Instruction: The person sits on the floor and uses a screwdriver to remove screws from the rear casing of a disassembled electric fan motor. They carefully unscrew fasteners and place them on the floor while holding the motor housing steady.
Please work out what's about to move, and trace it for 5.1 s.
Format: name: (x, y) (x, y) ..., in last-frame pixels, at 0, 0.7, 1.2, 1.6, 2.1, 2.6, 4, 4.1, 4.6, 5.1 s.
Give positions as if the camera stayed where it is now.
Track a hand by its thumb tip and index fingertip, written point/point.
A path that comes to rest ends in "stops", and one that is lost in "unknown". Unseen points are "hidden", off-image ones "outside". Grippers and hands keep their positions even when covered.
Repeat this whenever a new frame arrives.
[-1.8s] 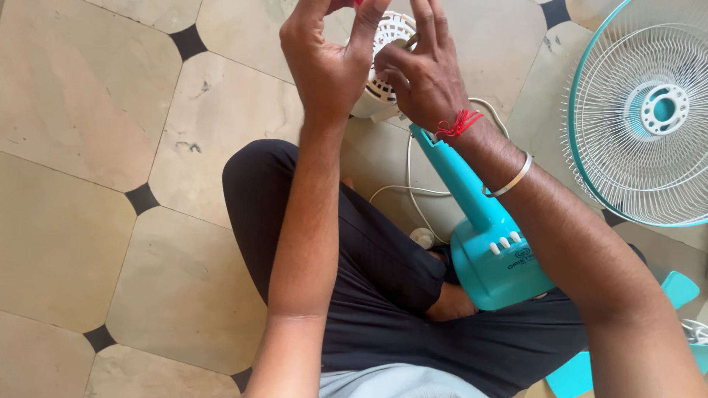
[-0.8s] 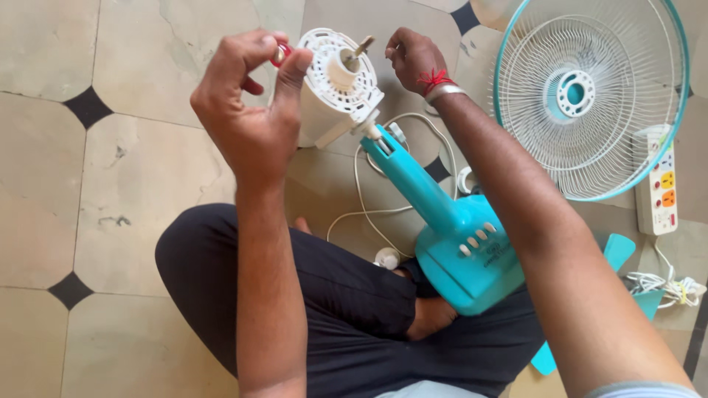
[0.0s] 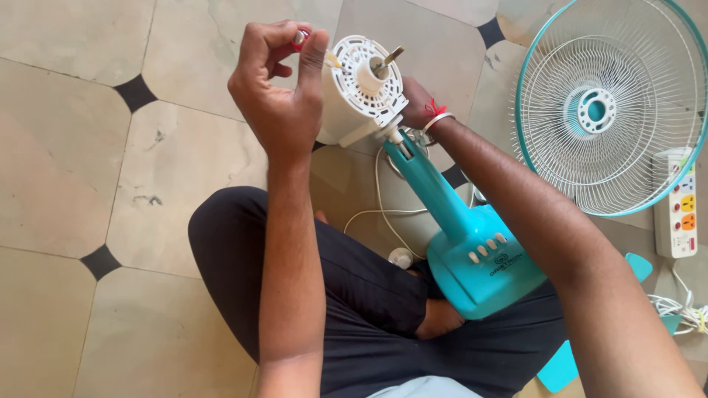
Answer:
teal table fan body with white motor housing: (429, 186) (419, 196) (404, 196) (410, 197) (410, 197) (417, 200) (418, 206) stops
red-capped screwdriver with yellow shaft: (313, 49) (292, 54) (342, 65) (342, 71) (352, 78) (383, 64) (372, 97) (367, 101) (344, 100) (343, 82)
left hand: (321, 30)/(298, 38) (257, 27)/(240, 44) (312, 38)/(301, 64) (328, 39)/(321, 51) (323, 41)/(317, 47) (294, 42)/(308, 64) (298, 52)/(311, 72) stops
right hand: (375, 101)/(372, 86) (369, 119)/(359, 120) (352, 130)/(344, 96) (363, 108)/(360, 63) (352, 96)/(356, 73) (375, 74)/(394, 54) (361, 109)/(395, 76) (355, 115)/(387, 81) (348, 118)/(345, 79) (347, 101)/(341, 52)

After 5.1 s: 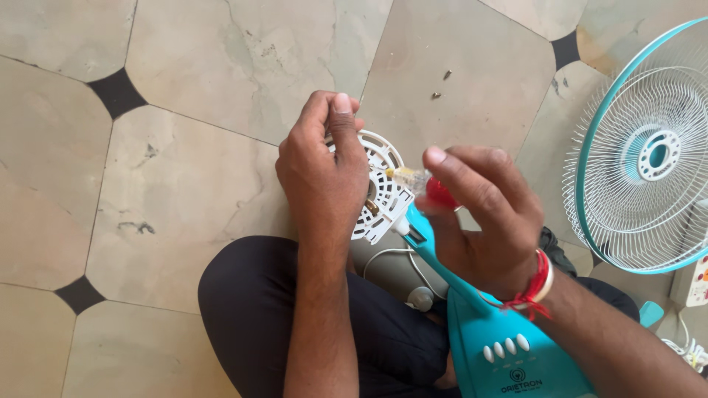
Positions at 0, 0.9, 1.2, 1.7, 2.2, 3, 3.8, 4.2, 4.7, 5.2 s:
teal table fan body with white motor housing: (442, 263) (441, 258) (441, 261) (438, 257) (437, 255) (437, 252) (438, 253) (437, 252) (440, 249) (447, 244)
red-capped screwdriver with yellow shaft: (418, 182) (413, 177) (404, 185) (409, 181) (393, 181) (386, 192) (409, 180) (433, 189) (418, 176) (411, 165)
left hand: (339, 95)/(352, 110) (338, 99)/(350, 101) (334, 97)/(345, 95) (334, 97)/(345, 96) (331, 95)/(343, 93) (331, 94)/(342, 92) (328, 94)/(340, 90) stops
right hand: (411, 195)/(430, 155) (420, 193)/(432, 171) (406, 200)/(422, 177) (423, 190)/(425, 186) (405, 198)/(427, 181) (391, 214)/(396, 200) (398, 194)/(412, 180) (394, 189)/(449, 139) (398, 169)/(394, 152) (386, 165)/(376, 151)

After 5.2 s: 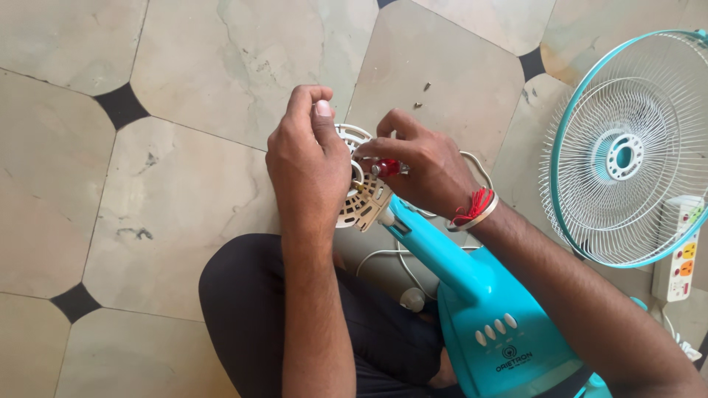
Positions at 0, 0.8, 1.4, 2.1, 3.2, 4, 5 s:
red-capped screwdriver with yellow shaft: (391, 167) (410, 144) (398, 162) (384, 161) (385, 152) (385, 156) (384, 160)
right hand: (368, 168)/(359, 155) (386, 157)/(385, 130) (386, 179)/(402, 147) (381, 176)/(406, 140) (398, 164)/(417, 145) (398, 170)/(409, 165) (391, 178)/(412, 157)

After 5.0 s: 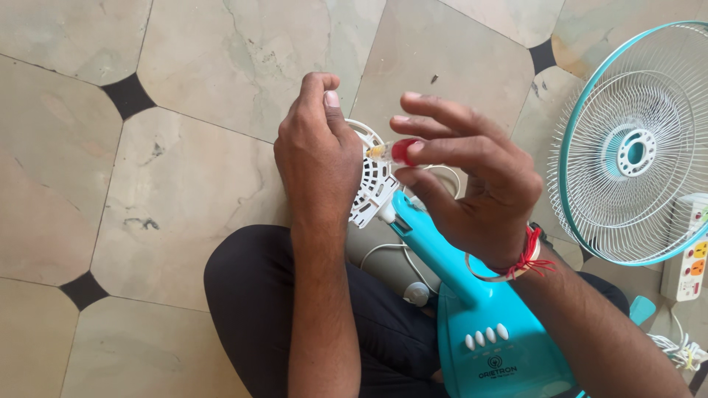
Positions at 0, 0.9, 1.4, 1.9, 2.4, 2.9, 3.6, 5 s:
red-capped screwdriver with yellow shaft: (391, 151) (387, 157) (385, 159) (383, 155) (385, 152) (396, 150) (386, 168) (387, 160)
right hand: (398, 170)/(420, 149) (387, 176)/(409, 155) (384, 178)/(404, 158) (391, 174)/(398, 159) (400, 170)/(401, 154) (415, 165)/(409, 131) (378, 164)/(359, 152) (382, 158)/(366, 145)

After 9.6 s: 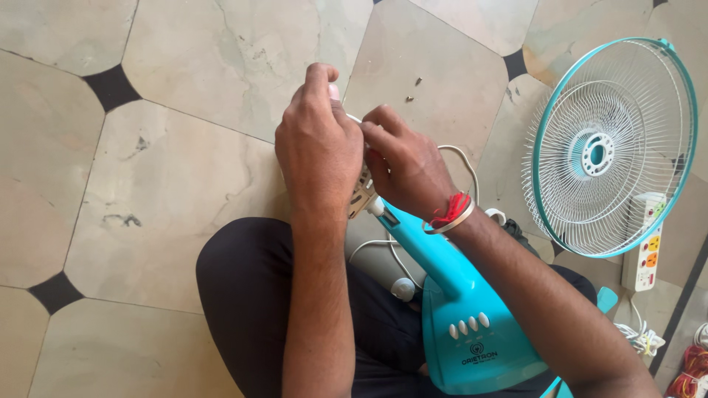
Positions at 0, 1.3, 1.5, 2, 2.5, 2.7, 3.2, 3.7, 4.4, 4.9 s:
teal table fan body with white motor housing: (419, 240) (419, 240) (420, 241) (419, 240) (421, 238) (424, 236) (429, 232) (434, 236) (463, 257) (492, 297)
red-capped screwdriver with yellow shaft: hidden hidden (371, 159) (392, 139) (413, 120) (458, 82) (442, 96) (434, 96) hidden hidden
small metal screw: hidden hidden hidden hidden (379, 115) (438, 84) (426, 94) hidden hidden hidden
left hand: (331, 94)/(332, 75) (330, 96)/(331, 75) (331, 92)/(332, 75) (332, 93)/(332, 73) (334, 94)/(334, 75) (335, 97)/(334, 76) (329, 90)/(332, 68) (334, 78)/(330, 82) (318, 72)/(328, 81) (397, 145)/(448, 130)
right hand: (368, 152)/(352, 134) (368, 151)/(351, 142) (370, 153)/(356, 139) (373, 150)/(361, 141) (393, 116)/(390, 107) (437, 80)/(438, 75) (434, 99)/(430, 87) (405, 99)/(407, 79) (475, 185)/(447, 147) (551, 276)/(523, 211)

